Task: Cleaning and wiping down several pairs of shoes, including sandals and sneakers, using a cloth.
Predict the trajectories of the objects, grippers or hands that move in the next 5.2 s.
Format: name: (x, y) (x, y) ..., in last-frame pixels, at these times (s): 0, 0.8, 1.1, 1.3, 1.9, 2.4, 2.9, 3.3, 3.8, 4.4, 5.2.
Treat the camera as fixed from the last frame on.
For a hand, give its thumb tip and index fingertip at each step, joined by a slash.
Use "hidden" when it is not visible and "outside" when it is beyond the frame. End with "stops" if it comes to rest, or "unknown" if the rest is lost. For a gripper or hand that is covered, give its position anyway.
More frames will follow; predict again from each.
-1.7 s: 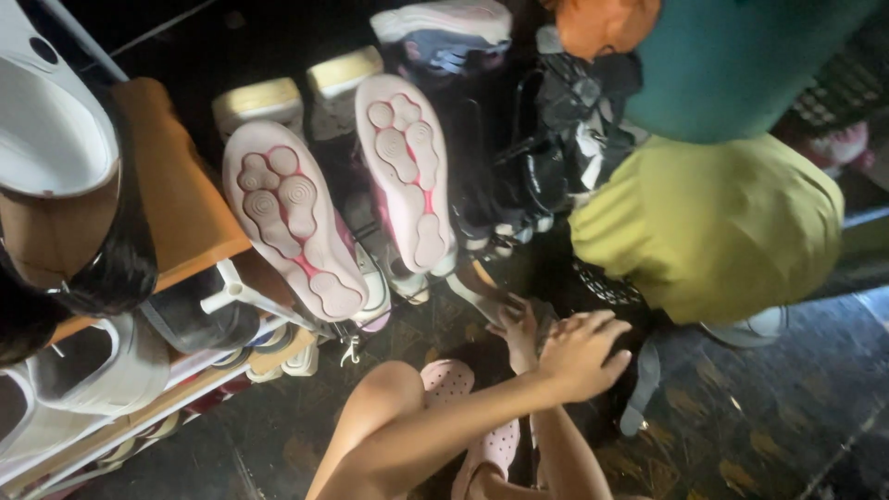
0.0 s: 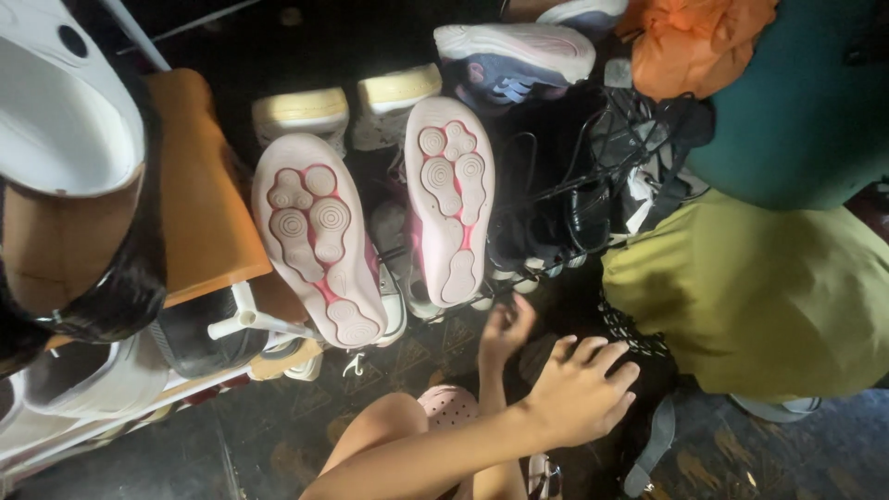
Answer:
white strap sneaker: hidden (503, 301) (572, 329) (599, 324) (597, 350) (616, 353) (679, 378) (687, 377) (676, 365) (643, 373) (600, 272)
left hand: (628, 402)/(628, 372) (617, 394)/(622, 355) (557, 330)/(508, 271) (559, 330)/(555, 279) (580, 392)/(595, 328) (598, 376)/(606, 321) (667, 471)/(614, 318) (638, 447)/(633, 312) (625, 417)/(632, 304) (606, 356)/(625, 338) (556, 237)/(567, 246)
right hand: (497, 308)/(512, 296) (509, 344)/(520, 325) (578, 396)/(596, 377) (609, 428)/(630, 405) (654, 407)/(636, 384) (656, 447)/(656, 441) (648, 448)/(655, 442) (621, 439)/(629, 422) (674, 468)/(739, 475) (603, 446)/(706, 458) (563, 358)/(642, 326)

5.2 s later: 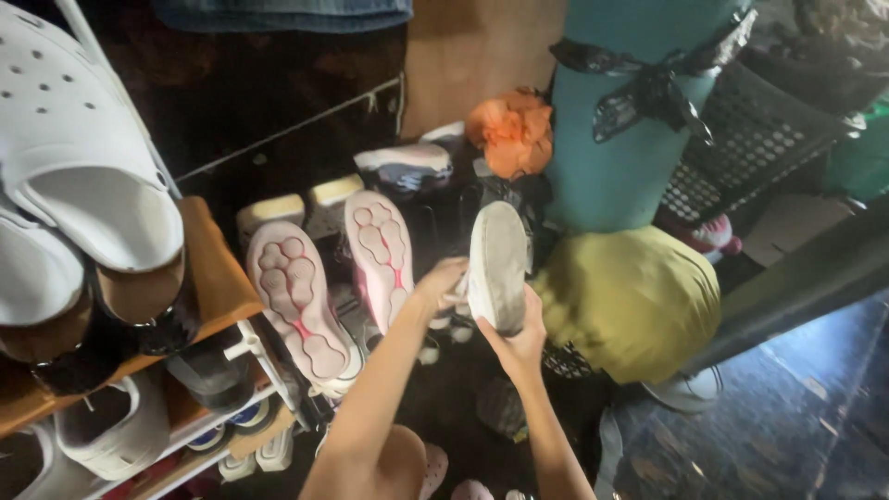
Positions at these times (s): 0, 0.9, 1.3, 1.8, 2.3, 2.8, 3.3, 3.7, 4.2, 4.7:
white strap sneaker: (499, 268) (450, 181) (447, 184) (454, 187) (446, 175) (432, 178) (429, 184) (427, 208) (434, 233) (435, 237)
blue sneaker with white sole: (406, 168) (400, 159) (398, 163) (400, 162) (382, 142) (392, 141) (396, 137) (387, 129) stops
left hand: (472, 261)/(482, 266) (444, 178)/(443, 183) (442, 186)/(443, 188) (437, 190)/(436, 194) (421, 186)/(405, 140) (419, 195)/(419, 180) (413, 170)/(416, 174) (410, 143)/(415, 155) (436, 174)/(427, 166) (463, 279)/(466, 265)
right hand: (481, 317)/(520, 282) (423, 230)/(460, 199) (421, 234)/(461, 204) (423, 231)/(461, 196) (424, 213)/(454, 187) (418, 212)/(444, 186) (416, 218)/(447, 195) (420, 247)/(447, 228) (424, 278)/(456, 245) (397, 362)/(407, 333)

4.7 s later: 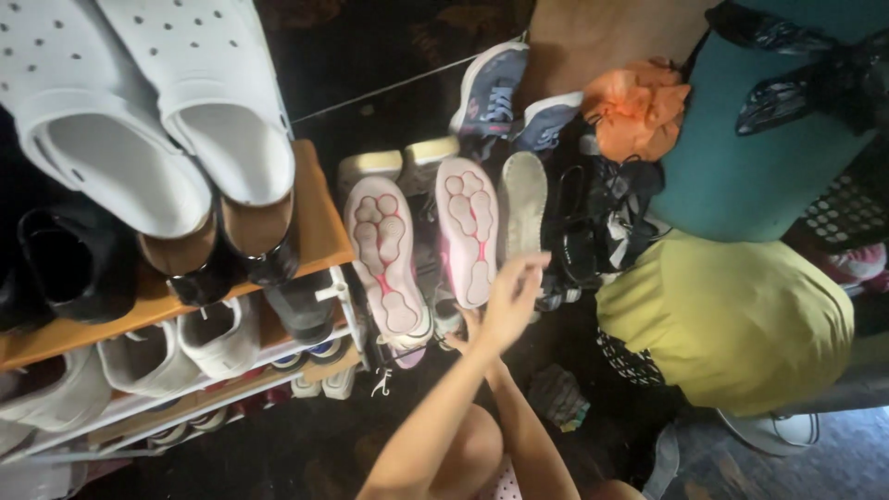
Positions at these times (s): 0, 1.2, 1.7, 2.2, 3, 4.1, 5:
white strap sneaker: hidden (598, 322) (622, 334) (635, 329) (594, 146) (568, 197) (567, 205)
blue sneaker with white sole: (490, 94) (490, 94) (490, 94) (490, 94) (490, 94) (490, 94) (488, 124)
left hand: (538, 271)/(544, 256) (562, 329)/(575, 335) (573, 325)/(573, 323) (588, 291)/(595, 295) (578, 141)/(583, 147) (582, 158)/(569, 152) (502, 100)/(510, 75)
right hand: (450, 330)/(465, 305) (587, 384)/(618, 377) (582, 393)/(647, 365) (596, 346)/(648, 330) (567, 179)/(611, 138) (546, 230)/(584, 206) (500, 147)/(510, 136)

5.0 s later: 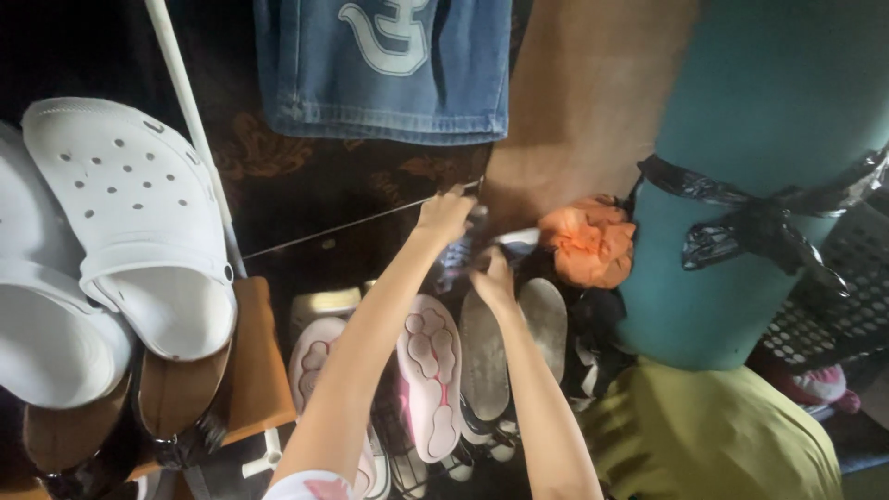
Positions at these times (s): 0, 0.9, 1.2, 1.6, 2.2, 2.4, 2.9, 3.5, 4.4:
white strap sneaker: (483, 356) (483, 356) (483, 352) (482, 362) (483, 358) (488, 359) (484, 357) (475, 333) (475, 333)
blue sneaker with white sole: (456, 250) (457, 266) (458, 269) (451, 282) (453, 284) (447, 289) (435, 277) stops
blue sneaker with white sole: (514, 250) (514, 250) (514, 250) (514, 250) (514, 250) (514, 250) (511, 260) (489, 260) (489, 260)
left hand: (468, 226)/(473, 204) (473, 260)/(471, 238) (473, 262)/(471, 237) (455, 267)/(460, 246) (491, 281)/(480, 252) (473, 282)/(471, 257) (506, 272)/(522, 243) (369, 458)/(363, 439) outside
right hand: (469, 267)/(478, 256) (527, 380)/(517, 378) (506, 368)/(485, 357) (508, 377)/(488, 363) (520, 378)/(485, 362) (522, 375)/(487, 360) (520, 374)/(482, 362) (523, 423)/(551, 418) (415, 462)/(452, 431)

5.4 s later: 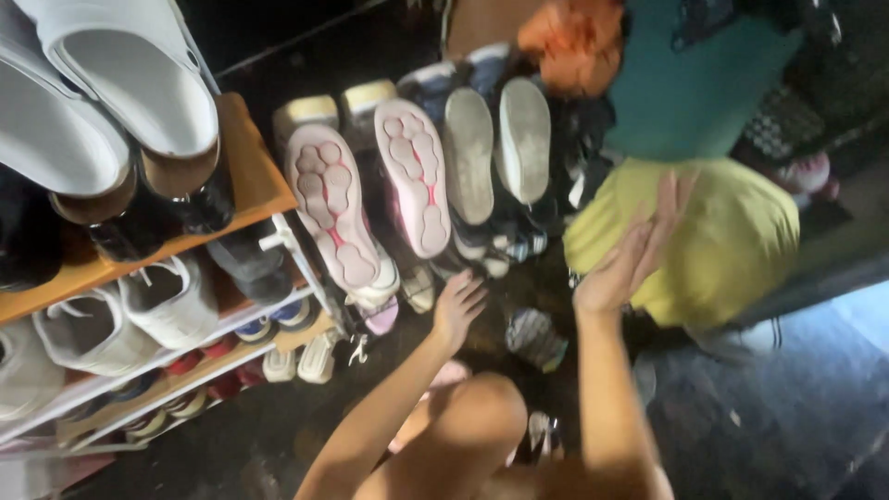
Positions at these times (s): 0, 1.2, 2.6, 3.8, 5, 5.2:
beige flip-flop: hidden (587, 497) outside (566, 333) (575, 332) (579, 319)
dark blue patterned cloth: (536, 339) (536, 339) (536, 339) hidden (577, 260) (570, 291)
left hand: (454, 279)/(471, 270) (689, 393)/(705, 380) (649, 375)/(657, 365) (538, 307)/(569, 315) (560, 294)/(584, 311) (569, 293)/(591, 301)
right hand: (643, 226)/(674, 186) (628, 413)/(631, 407) (543, 469)/(591, 482) (617, 334)/(613, 329) (593, 282)/(592, 270) (590, 311)/(583, 291)

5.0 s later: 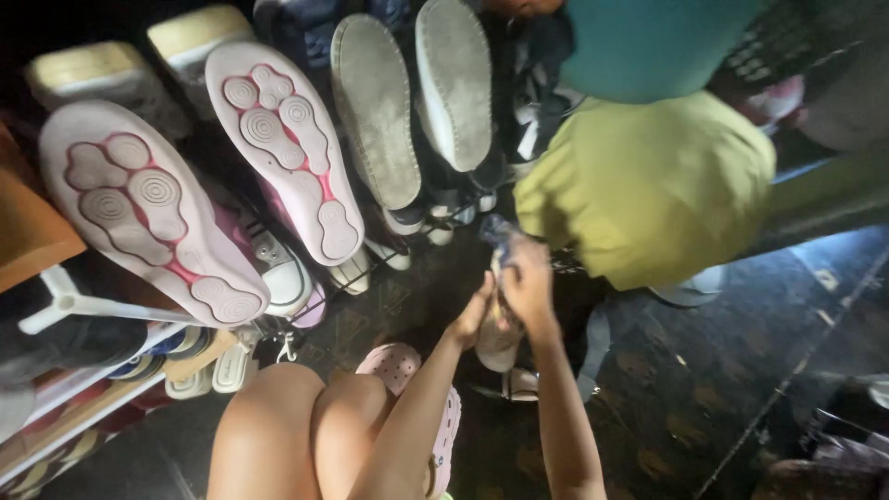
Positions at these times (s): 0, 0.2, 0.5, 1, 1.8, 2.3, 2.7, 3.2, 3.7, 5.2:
beige flip-flop: (500, 317) (502, 309) (529, 330) (475, 284) (439, 248) (442, 252) (447, 267) (483, 301) (460, 272) (544, 315)
dark blue patterned cloth: (500, 239) (489, 284) (550, 278) (508, 310) (508, 330) (476, 350) (458, 350) (517, 311) (550, 328) (536, 353)
left hand: (484, 272)/(512, 287) (492, 275)/(518, 281) (516, 270)/(545, 285) (467, 224)/(498, 249) (394, 194)/(473, 214) (396, 194)/(463, 197) (419, 201)/(483, 220) (463, 230)/(507, 241) (426, 204)/(483, 214) (513, 323)/(505, 264)
right hand: (517, 266)/(517, 252) (512, 306)/(504, 283) (554, 297)/(552, 277) (539, 317)/(531, 289) (503, 340)/(494, 315) (499, 352)/(482, 327) (481, 356)/(470, 343) (531, 335)/(526, 314) (550, 337)/(544, 304) (608, 289)/(589, 268)

